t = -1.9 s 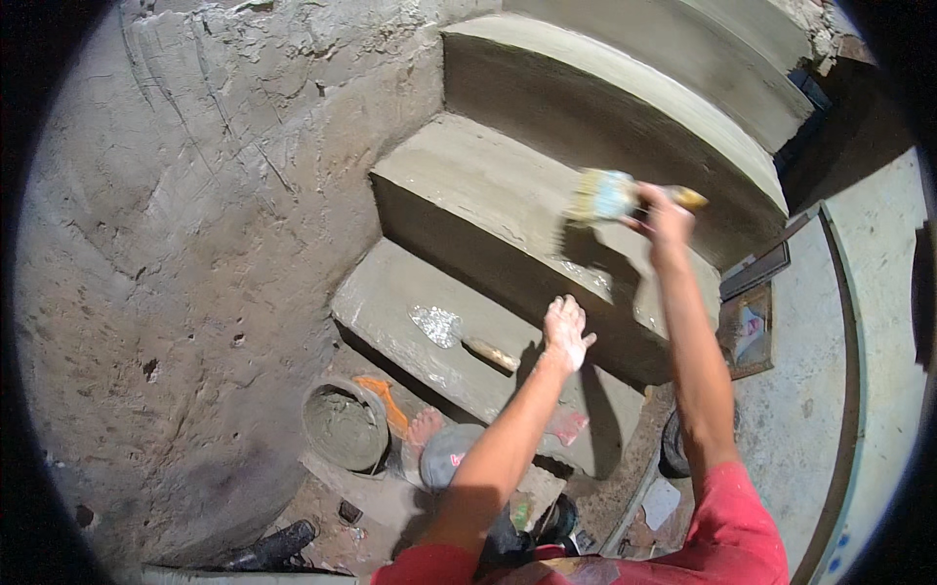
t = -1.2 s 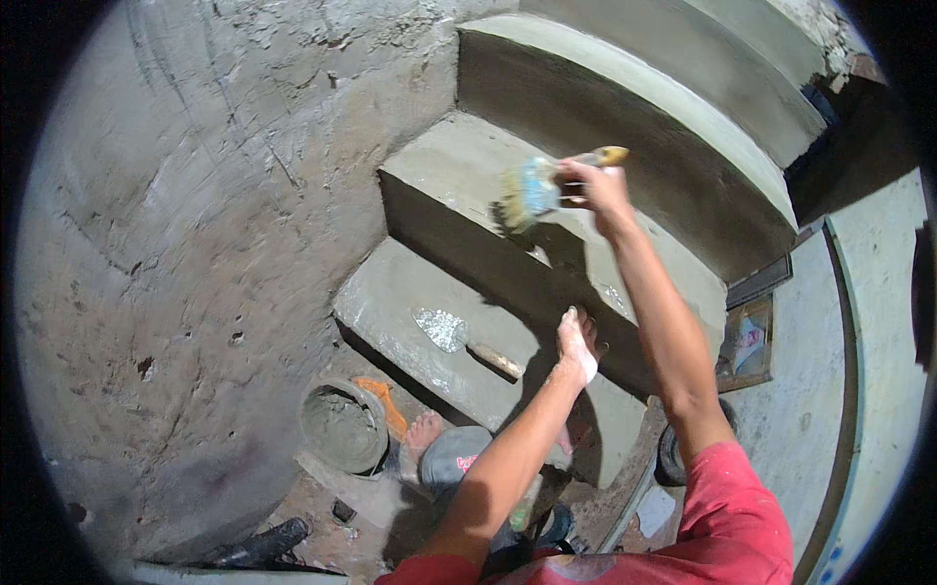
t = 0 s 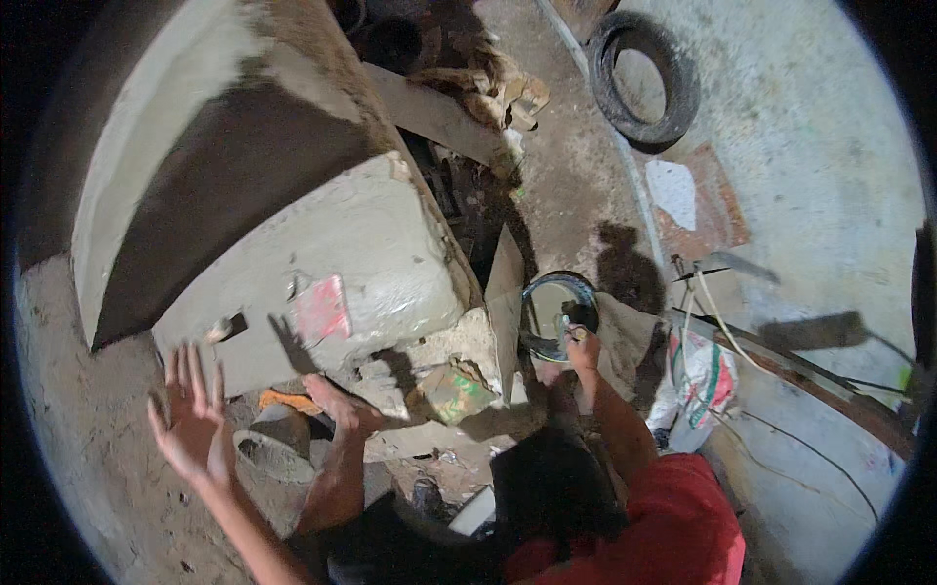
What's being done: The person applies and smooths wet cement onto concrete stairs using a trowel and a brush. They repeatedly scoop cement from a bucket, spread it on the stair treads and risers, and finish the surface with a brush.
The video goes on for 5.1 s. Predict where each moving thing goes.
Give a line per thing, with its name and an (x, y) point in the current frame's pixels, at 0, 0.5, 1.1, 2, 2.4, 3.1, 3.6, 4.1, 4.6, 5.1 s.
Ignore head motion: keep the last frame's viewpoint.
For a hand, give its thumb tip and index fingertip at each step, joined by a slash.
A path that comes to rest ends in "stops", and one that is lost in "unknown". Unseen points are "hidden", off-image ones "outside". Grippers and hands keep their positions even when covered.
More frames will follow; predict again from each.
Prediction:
wide paintbrush with yellow-tipped handle: (568, 331) (550, 320) (322, 173) (108, 199) outside (528, 338) hidden hidden hidden hidden
flat red plastic scraper: (319, 309) (319, 309) (319, 309) (319, 309) (319, 309) (319, 309) (321, 310) (309, 343) (66, 344) (79, 322)
left hand: (149, 390)/(171, 350) (176, 440)/(194, 395) (150, 319)/(170, 291) (145, 283)/(169, 243) (157, 301)/(181, 255) (246, 370)/(238, 351) (260, 349)/(245, 331) (244, 334)/(229, 320) (172, 284)/(166, 281) (193, 216)/(196, 213)
right hand: (569, 338)/(572, 329) (558, 324)/(559, 316) (449, 136)/(423, 106) (91, 162)/(101, 162) outside (567, 317)/(575, 308) (350, 304)/(352, 244) (328, 310)/(331, 285) (94, 302)/(85, 292) (88, 304)/(85, 311)

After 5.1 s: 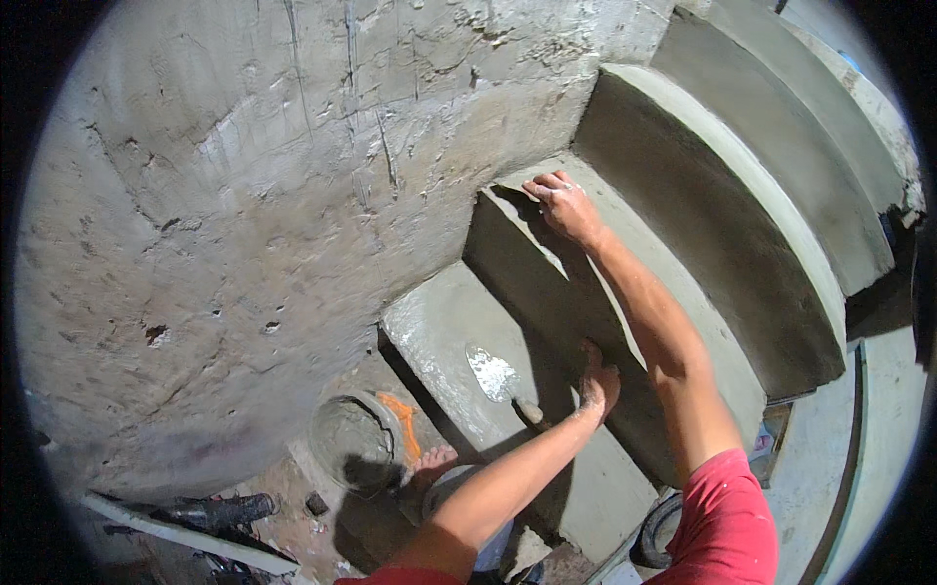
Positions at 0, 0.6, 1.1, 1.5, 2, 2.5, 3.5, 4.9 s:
flat red plastic scraper: (533, 193) (529, 174) (604, 216) (551, 209) (520, 199) (519, 175) (588, 237) (544, 215)
left hand: (609, 364)/(596, 348) (612, 371)/(591, 359) (617, 370)/(589, 338) (615, 372)/(594, 348) (613, 374)/(594, 361) (617, 369)/(603, 344) (573, 314)/(554, 286) (567, 317)/(549, 293)
right hand: (541, 205)/(526, 190) (567, 192)/(542, 178) (609, 220)/(591, 207) (572, 214)/(548, 209) (560, 213)/(532, 197) (552, 186)/(529, 177) (615, 242)/(596, 236) (578, 226)/(557, 216)

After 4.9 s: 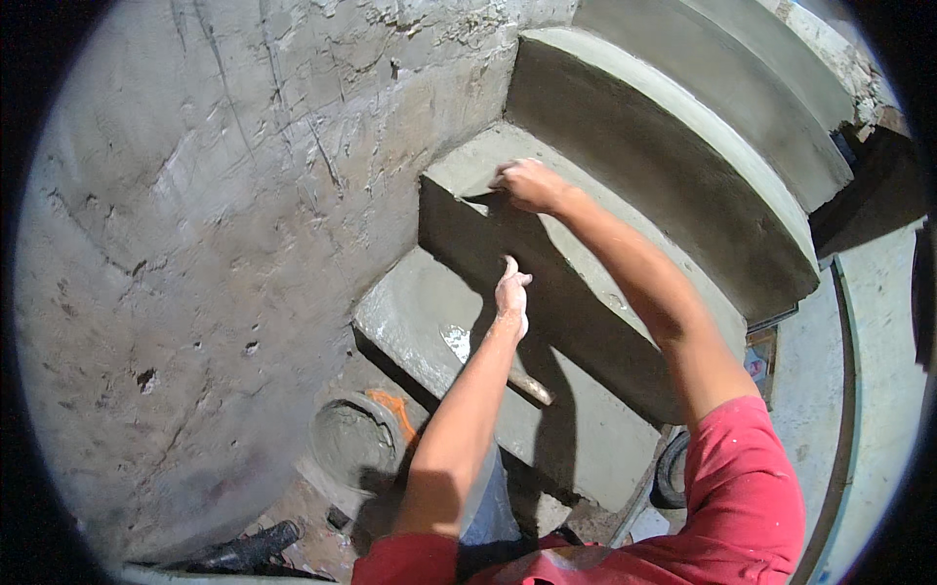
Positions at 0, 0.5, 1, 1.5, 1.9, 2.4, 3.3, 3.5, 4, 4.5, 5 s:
flat red plastic scraper: (488, 186) (697, 326) (444, 419) (356, 407) (384, 431) (381, 431) (367, 454) (379, 452) (654, 329) (494, 175) (493, 183)
left hand: (530, 279)/(509, 259) (517, 276)/(492, 259) (355, 460)/(334, 434) (346, 468)/(337, 459) (354, 471)/(344, 462) (357, 472)/(346, 465) (358, 474)/(348, 464) (353, 476)/(341, 466) (477, 346)/(454, 321) (564, 300)/(547, 282) (578, 310)/(541, 277)
right hand: (524, 190)/(501, 184) (718, 339)/(704, 325) (460, 425)/(456, 413) (356, 417)/(361, 405) (358, 426)/(365, 420) (366, 428)/(369, 420) (362, 445)/(364, 444) (388, 442)/(390, 442) (666, 351)/(659, 333) (524, 186)/(498, 169) (526, 200)/(518, 197)

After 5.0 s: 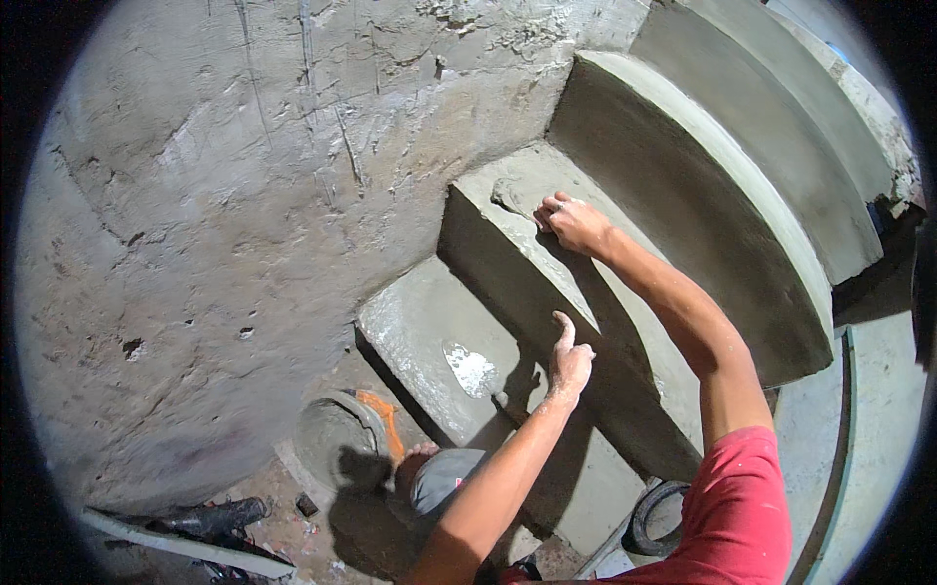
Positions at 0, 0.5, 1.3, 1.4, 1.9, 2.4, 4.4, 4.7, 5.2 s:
flat red plastic scraper: (524, 205) (513, 171) (596, 293) (616, 311) (639, 281) (560, 163) (544, 252) (544, 254) (642, 253)
right hand: (555, 228)/(548, 223) (556, 180)/(527, 172) (622, 311)/(605, 292) (636, 327)/(623, 308) (664, 300)/(644, 276) (569, 179)/(560, 173) (576, 263)/(547, 244) (579, 269)/(556, 248) (651, 266)/(627, 245)

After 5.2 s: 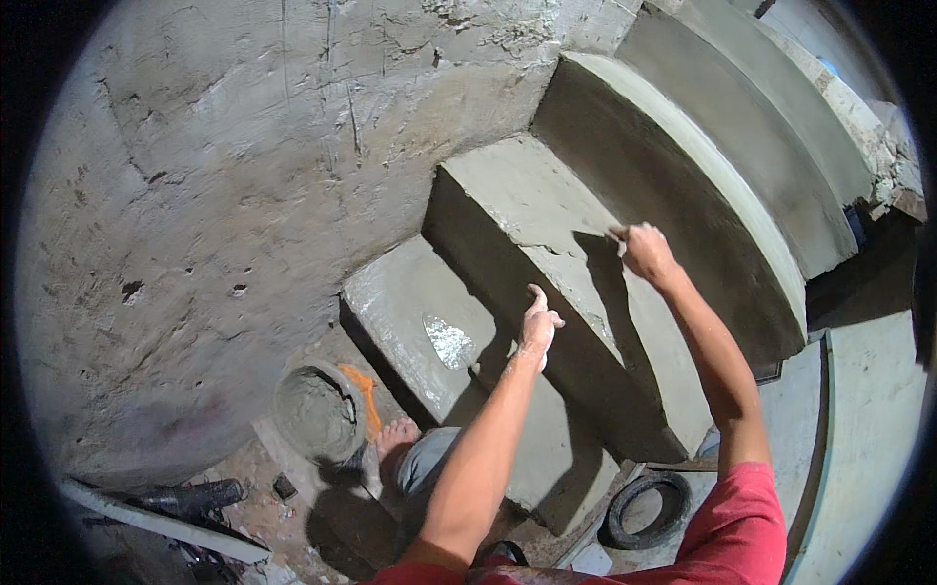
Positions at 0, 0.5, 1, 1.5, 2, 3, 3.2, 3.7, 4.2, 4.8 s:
flat red plastic scraper: (615, 237) (565, 264) (512, 222) (531, 182) (568, 256) (618, 318) (662, 313) (541, 216) (549, 227) (469, 190)
left hand: (556, 321)/(531, 286) (557, 319)/(533, 290) (561, 324)/(539, 292) (561, 322)/(538, 289) (559, 321)/(534, 287) (551, 319)/(526, 287) (552, 317)/(530, 287) (552, 316)/(535, 286) (522, 310)/(498, 284) (396, 325)/(372, 275)
right hand: (623, 249)/(601, 229) (598, 273)/(572, 257) (541, 234)/(523, 213) (558, 193)/(528, 176) (591, 261)/(573, 252) (630, 336)/(627, 312) (673, 324)/(668, 303) (569, 229)/(550, 216) (572, 251)/(551, 232) (470, 229)/(469, 208)

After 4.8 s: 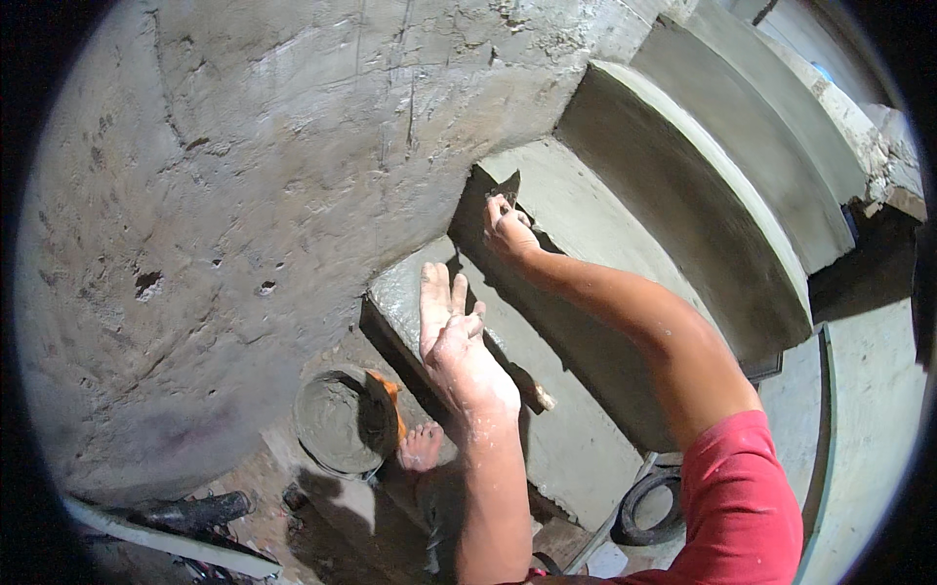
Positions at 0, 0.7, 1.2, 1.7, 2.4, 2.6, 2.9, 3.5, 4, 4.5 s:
flat red plastic scraper: (502, 190) (621, 319) (695, 352) (630, 331) (652, 305) (619, 290) (674, 355) (653, 341) (713, 332) (659, 330)
left hand: (468, 319)/(431, 269) (480, 434)/(440, 372) (590, 360)/(567, 329) (592, 325)/(585, 319) (606, 346)/(591, 328) (603, 344)/(591, 330) (602, 348)/(589, 316) (600, 350)/(585, 316) stops
right hand: (503, 229)/(502, 208) (620, 358)/(623, 336) (709, 381)/(699, 351) (638, 359)/(645, 331) (670, 323)/(656, 298) (646, 302)/(628, 285) (691, 364)/(680, 349) (667, 353)/(661, 330) (720, 346)/(714, 328) (664, 338)/(659, 324)

